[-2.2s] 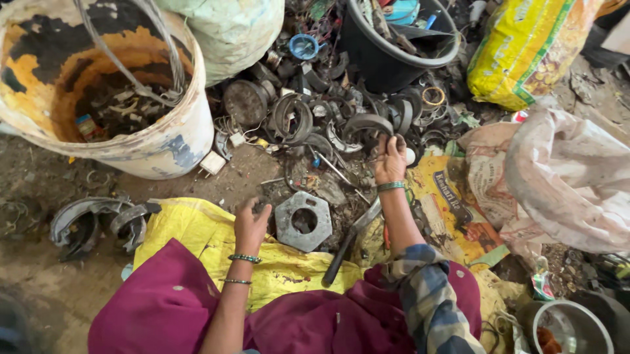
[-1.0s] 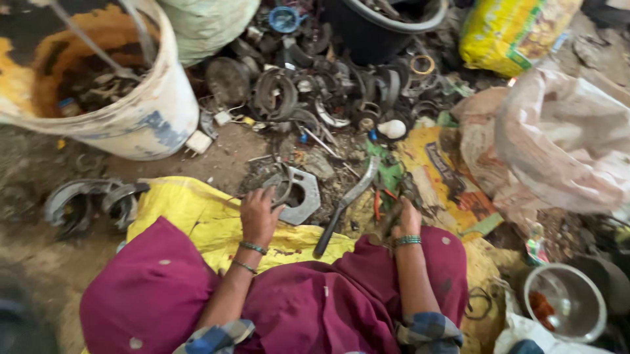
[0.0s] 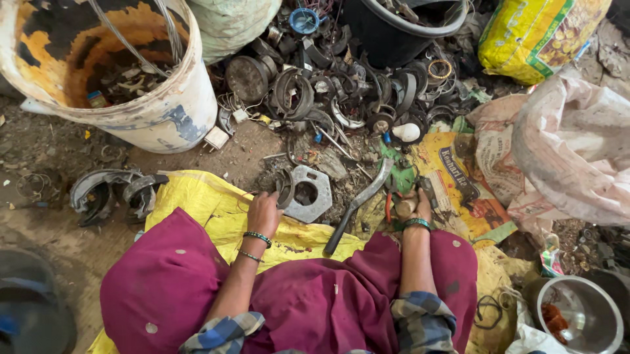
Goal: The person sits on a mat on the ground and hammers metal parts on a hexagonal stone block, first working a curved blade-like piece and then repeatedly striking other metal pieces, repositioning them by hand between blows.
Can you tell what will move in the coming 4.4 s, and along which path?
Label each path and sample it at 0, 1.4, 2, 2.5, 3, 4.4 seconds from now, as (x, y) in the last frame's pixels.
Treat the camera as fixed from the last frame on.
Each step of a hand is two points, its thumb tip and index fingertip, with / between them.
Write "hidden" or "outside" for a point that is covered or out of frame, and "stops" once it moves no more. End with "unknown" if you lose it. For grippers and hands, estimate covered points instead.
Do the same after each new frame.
wooden-handled hammer: (411, 201) (316, 191) (363, 169) (371, 170) (322, 193) (331, 190)
left hand: (282, 212)/(277, 196) (285, 216)/(280, 205) (284, 215)/(281, 202) (283, 215)/(279, 203) (280, 214)/(276, 205) (276, 213)/(271, 207)
right hand: (421, 181)/(415, 183) (313, 218)/(325, 209) (338, 199)/(346, 187) (350, 202)/(359, 191) (320, 224)/(327, 220) (328, 225)/(334, 216)

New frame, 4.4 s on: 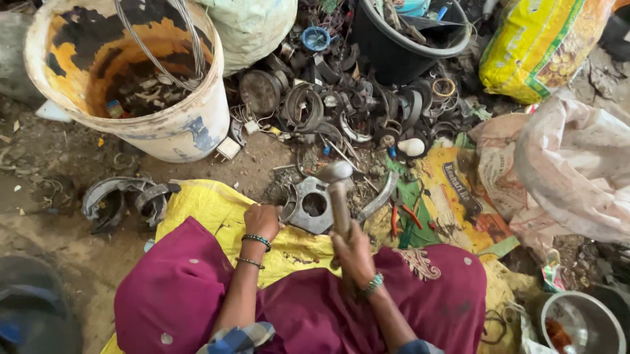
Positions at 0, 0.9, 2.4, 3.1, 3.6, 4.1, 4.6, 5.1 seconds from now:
wooden-handled hammer: (339, 202) (411, 179) (404, 189) (370, 193) (327, 210) (347, 207) (410, 188) (322, 217)
left hand: (280, 223)/(275, 217) (283, 226)/(280, 213) (291, 226)/(281, 217) (291, 223)/(282, 213) (292, 220)/(280, 212) (293, 221)/(282, 213) (295, 220)/(285, 211) (289, 217)/(282, 214)
right hand: (334, 237)/(340, 228) (369, 207)/(381, 197) (366, 216)/(374, 208) (354, 228)/(362, 215) (325, 247)/(333, 237) (335, 236)/(342, 227) (369, 218)/(377, 209) (327, 249)/(335, 244)

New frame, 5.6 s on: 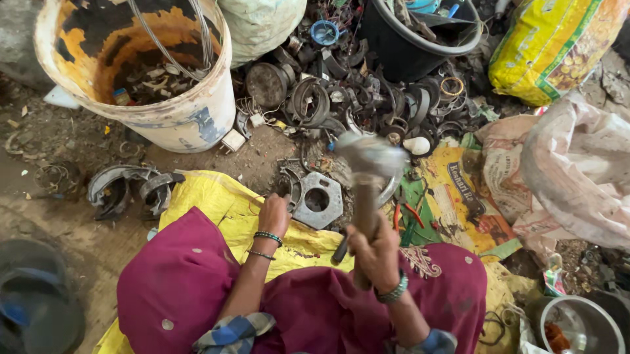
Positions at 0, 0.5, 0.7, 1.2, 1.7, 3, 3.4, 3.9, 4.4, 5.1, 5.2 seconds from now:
curved metal brake shoe: (293, 184) (291, 184) (291, 184) (291, 182) (291, 183) (289, 187) (279, 185) (288, 190) (288, 190) (289, 212) (293, 209)
wooden-handled hammer: (366, 189) (324, 214) (352, 199) (320, 215) (384, 196) (396, 196) (324, 218) (401, 191) (334, 211) (347, 214) (348, 213)
left hand: (288, 210)/(287, 200) (285, 195)/(280, 203) (287, 207)/(284, 200) (286, 192)/(283, 200) (289, 196)/(284, 203) (285, 200)/(281, 208) (276, 198)/(276, 203) (281, 206)/(280, 210) (277, 207)/(275, 212) (284, 188)/(283, 194) (291, 193)/(286, 191)
right hand: (352, 224)/(358, 212) (329, 247)/(338, 241) (345, 235)/(354, 225) (325, 245)/(334, 236) (353, 228)/(361, 219) (367, 231)/(380, 221) (328, 248)/(337, 239) (365, 219)/(375, 210) (336, 244)/(339, 238) (342, 238)/(344, 237) (342, 238)/(344, 237)

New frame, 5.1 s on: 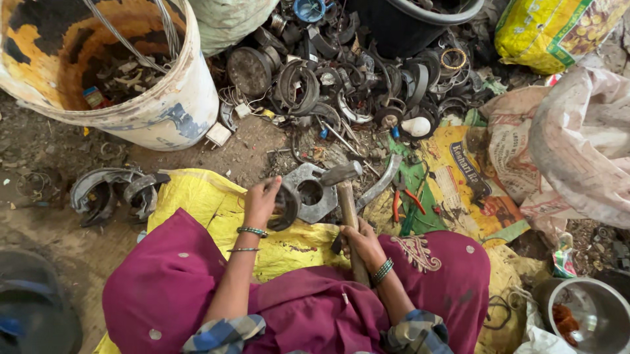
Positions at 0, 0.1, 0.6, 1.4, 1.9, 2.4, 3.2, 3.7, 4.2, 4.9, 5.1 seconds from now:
curved metal brake shoe: (287, 203) (292, 198) (290, 197) (287, 185) stops
wooden-handled hammer: (346, 202) (347, 201) (347, 201) (339, 198) (348, 175) (362, 161) (406, 150) (335, 179) (328, 195) (320, 198) (340, 182)
left hand: (280, 179)/(280, 184) (288, 183)/(284, 181) (284, 221)/(278, 211) (277, 205)/(278, 205) (279, 204)/(280, 206) (280, 202)/(282, 204) stops
right hand: (342, 227)/(344, 226) (342, 227)/(344, 225) (343, 226)/(345, 224) (335, 229)/(340, 223) (335, 214)/(346, 197) (343, 206)/(354, 193) (358, 193)/(372, 182) (331, 220)/(340, 211) (326, 227)/(336, 219) (323, 230)/(332, 216) (340, 223)/(349, 211)

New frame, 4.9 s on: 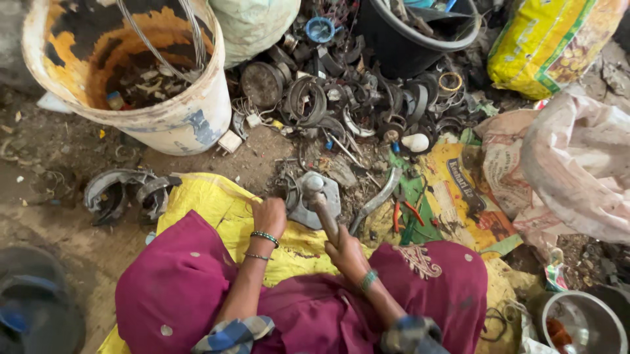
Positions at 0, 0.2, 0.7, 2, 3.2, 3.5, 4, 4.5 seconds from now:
wooden-handled hammer: (322, 207) (343, 192) (322, 210) (379, 185) (409, 204) (317, 212) (384, 193) (368, 181)
right hand: (324, 240)/(333, 226) (342, 232)/(351, 220) (327, 244)/(334, 233) (349, 213)/(359, 207) (370, 230)/(382, 220) (322, 245)/(332, 233) (351, 218)/(362, 211) (353, 223)/(363, 213)

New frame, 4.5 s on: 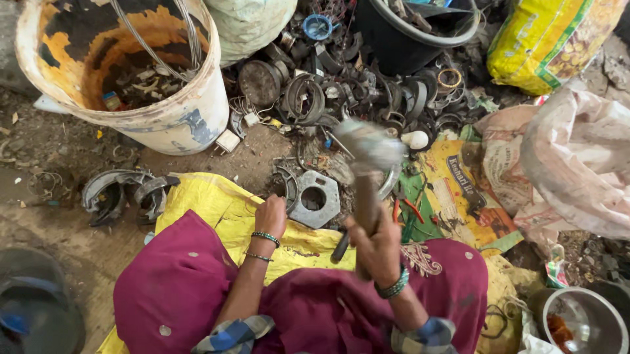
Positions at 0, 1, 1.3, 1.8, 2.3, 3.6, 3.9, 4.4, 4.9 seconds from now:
wooden-handled hammer: (367, 179) (351, 189) (332, 206) (326, 205) (433, 177) (358, 201) (316, 214) stops
left hand: (282, 206)/(281, 208) (282, 205)/(281, 208) (283, 200)/(281, 206) (284, 203)/(283, 209) (284, 203)/(284, 207) (291, 200)/(289, 205) (290, 201)/(289, 207) (278, 186)/(267, 177) (279, 170)/(273, 171)
right hand: (352, 222)/(362, 211) (340, 223)/(353, 204) (334, 240)/(342, 235) (328, 236)/(337, 229) (382, 212)/(392, 204) (340, 223)/(352, 206) (315, 238)/(326, 227) stops

